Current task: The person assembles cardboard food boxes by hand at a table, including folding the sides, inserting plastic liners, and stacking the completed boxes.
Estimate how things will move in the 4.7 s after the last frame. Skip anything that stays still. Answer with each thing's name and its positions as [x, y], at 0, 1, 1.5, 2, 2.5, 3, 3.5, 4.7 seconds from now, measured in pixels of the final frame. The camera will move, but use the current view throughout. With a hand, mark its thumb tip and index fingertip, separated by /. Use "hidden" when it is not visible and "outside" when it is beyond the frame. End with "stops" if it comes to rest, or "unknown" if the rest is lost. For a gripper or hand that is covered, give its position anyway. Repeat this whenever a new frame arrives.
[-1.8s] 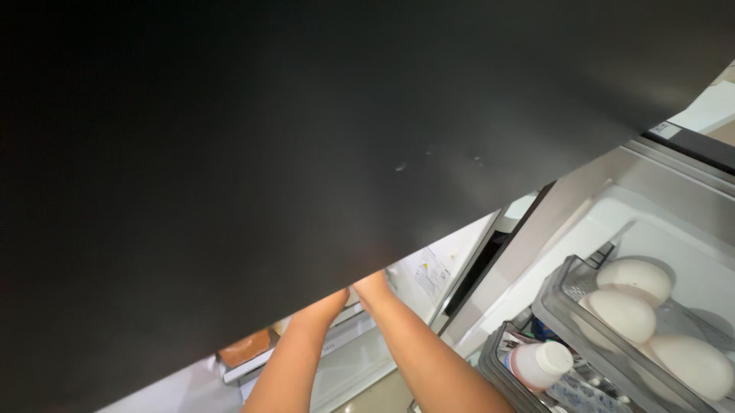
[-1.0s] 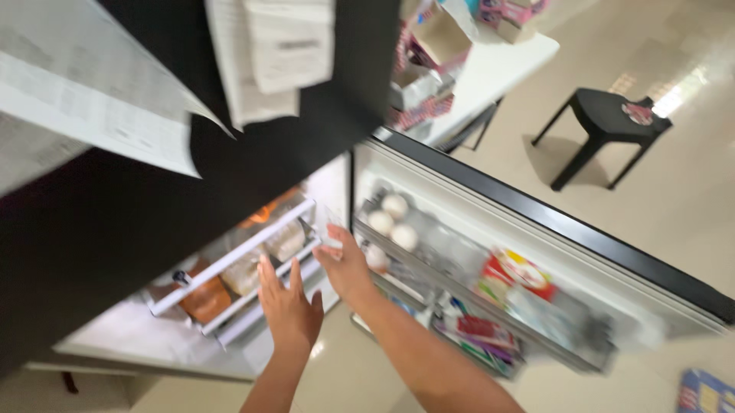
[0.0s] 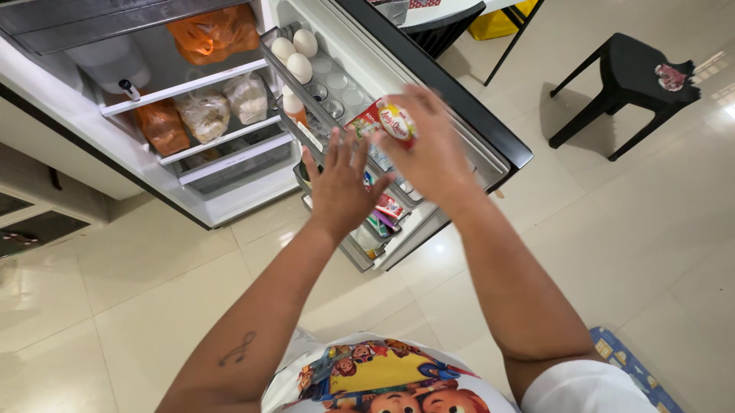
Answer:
black refrigerator door: [390, 132] [318, 138] [229, 126] [92, 149] [92, 149] [92, 149] hidden hidden
left hand: [390, 178]/[367, 135] [314, 160]/[305, 127] [181, 184]/[140, 128] [246, 213]/[227, 166] [335, 135]/[315, 87] [365, 18]/outside outside outside
right hand: [378, 140]/[389, 102] [322, 142]/[328, 120] [247, 190]/[264, 130] [247, 205]/[250, 138] [364, 151]/[367, 106] [444, 111]/[441, 82] [490, 61]/[487, 18] outside

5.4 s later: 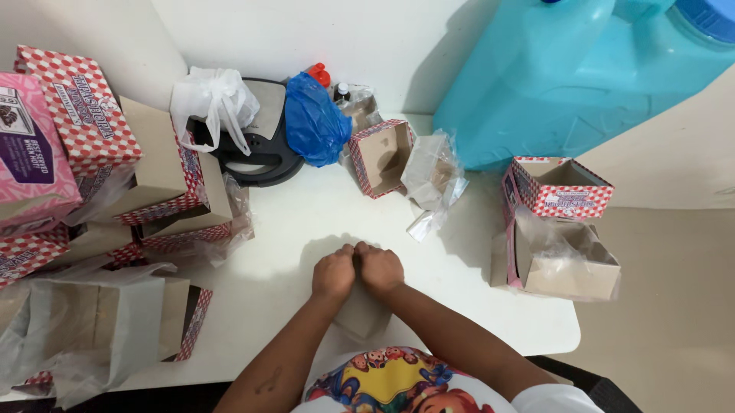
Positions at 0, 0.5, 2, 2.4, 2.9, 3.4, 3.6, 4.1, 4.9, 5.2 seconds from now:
pink cardboard box: [361, 298] [362, 304] [351, 305] [360, 308] [361, 297] [348, 274] [348, 275] [342, 262] [349, 267] [355, 273]
left hand: [345, 256]/[348, 252] [351, 260]/[356, 259] [341, 255]/[342, 252] [339, 263]/[343, 259] [338, 242]/[336, 245] [302, 258]/[286, 243] [345, 279]/[348, 267] [377, 299]/[366, 314] [348, 309]/[350, 305] [354, 323]/[351, 297]
right hand: [361, 256]/[360, 253] [367, 255]/[370, 261] [347, 253]/[356, 258] [357, 257]/[352, 251] [360, 246]/[376, 217] [392, 255]/[409, 230] [384, 258]/[409, 244] [372, 292]/[370, 258] [405, 289]/[385, 283] [410, 307]/[384, 307]

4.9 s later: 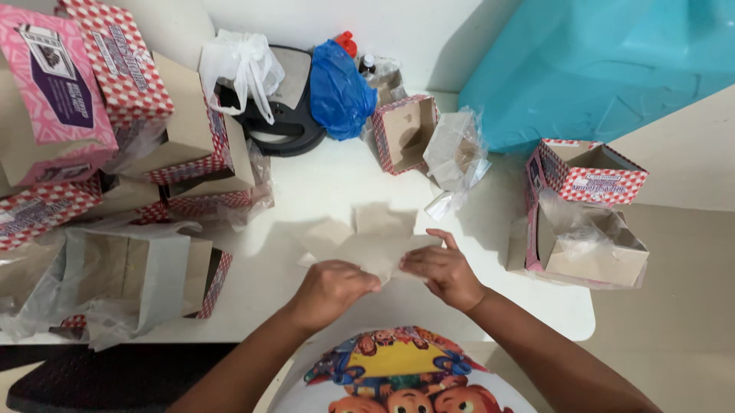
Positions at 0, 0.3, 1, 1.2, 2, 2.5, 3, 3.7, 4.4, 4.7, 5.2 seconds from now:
pink cardboard box: [373, 247] [375, 255] [391, 213] stops
red checkered cardboard box: [405, 134] [405, 134] [404, 149] [378, 179] [409, 273] [401, 261] [401, 282] [392, 253] [388, 282] [392, 277] [393, 278]
left hand: [368, 290]/[370, 286] [372, 305]/[369, 280] [358, 259]/[346, 230] [357, 208]/[316, 172] [375, 236]/[375, 231] [353, 231]/[358, 239] [394, 231]/[387, 207] [347, 210]/[350, 212] [381, 236]/[379, 234] [376, 231]/[368, 237] [388, 246]/[380, 202]
right hand: [425, 274]/[405, 266] [428, 294]/[401, 292] [372, 205]/[379, 177] [357, 252]/[357, 214] [381, 238]/[387, 234] [398, 219]/[430, 186] [404, 240]/[401, 221] [418, 228]/[426, 210] [397, 239]/[408, 231] [422, 223]/[418, 225] [417, 233]/[417, 225]

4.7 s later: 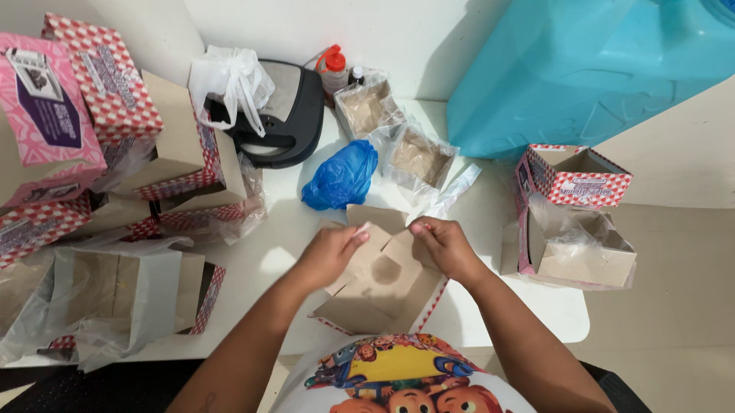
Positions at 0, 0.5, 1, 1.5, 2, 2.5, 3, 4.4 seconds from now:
red checkered cardboard box: [382, 281] [385, 282] [386, 279] [376, 261] [380, 260] [374, 262] stops
red checkered cardboard box: [579, 176] [579, 176] [579, 176] [579, 176] [578, 174] [465, 190] [386, 272] [378, 288]
left hand: [366, 236]/[359, 242] [378, 250]/[369, 206] [363, 232]/[362, 235] [327, 235]/[324, 233] [341, 229]/[335, 219] [364, 196]/[354, 183] [372, 234]/[366, 215] [368, 238]/[368, 221]
right hand: [411, 227]/[408, 229] [407, 237]/[408, 229] [411, 228]/[407, 230] [407, 227]/[408, 198] [578, 191]/[584, 184] [438, 244]/[426, 220] [374, 233]/[376, 213] [375, 237]/[390, 241]

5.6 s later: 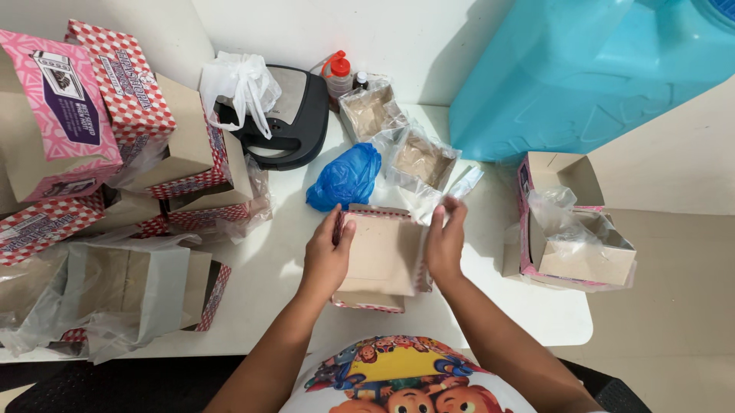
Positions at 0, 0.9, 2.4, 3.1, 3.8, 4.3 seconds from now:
red checkered cardboard box: [381, 255] [386, 275] [376, 255] [373, 262] stops
small box with plastic liner: [423, 162] [423, 162] [423, 162] [407, 184] [377, 252] [384, 257]
left hand: [352, 224]/[337, 205] [350, 242]/[347, 234] [361, 266]/[355, 233] [342, 221]/[332, 205] [363, 249]/[365, 219] [394, 229]/[389, 228]
right hand: [437, 207]/[443, 197] [418, 217]/[432, 190] [380, 248]/[386, 224] [438, 221]/[444, 199] [385, 265]/[386, 257] [419, 230]/[421, 227]

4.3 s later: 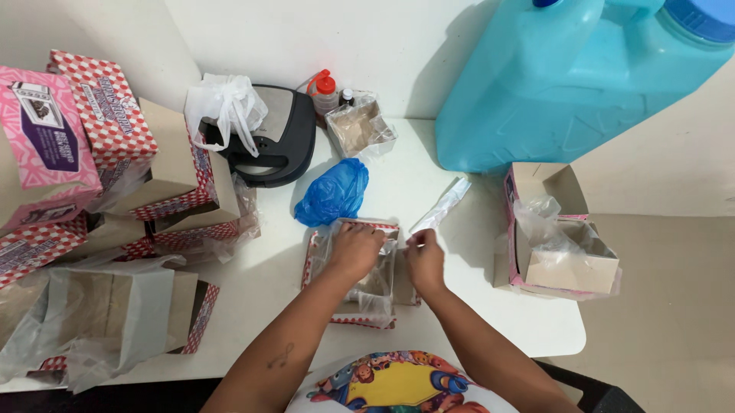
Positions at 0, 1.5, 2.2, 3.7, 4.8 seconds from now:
left hand: [384, 241]/[379, 241] [342, 224]/[334, 216] [357, 282]/[364, 261] [322, 242]/[324, 240] [328, 287]/[312, 277]
right hand: [408, 241]/[411, 237] [417, 226]/[416, 234] [362, 222]/[361, 216] [371, 214]/[376, 224] [351, 289]/[343, 282]

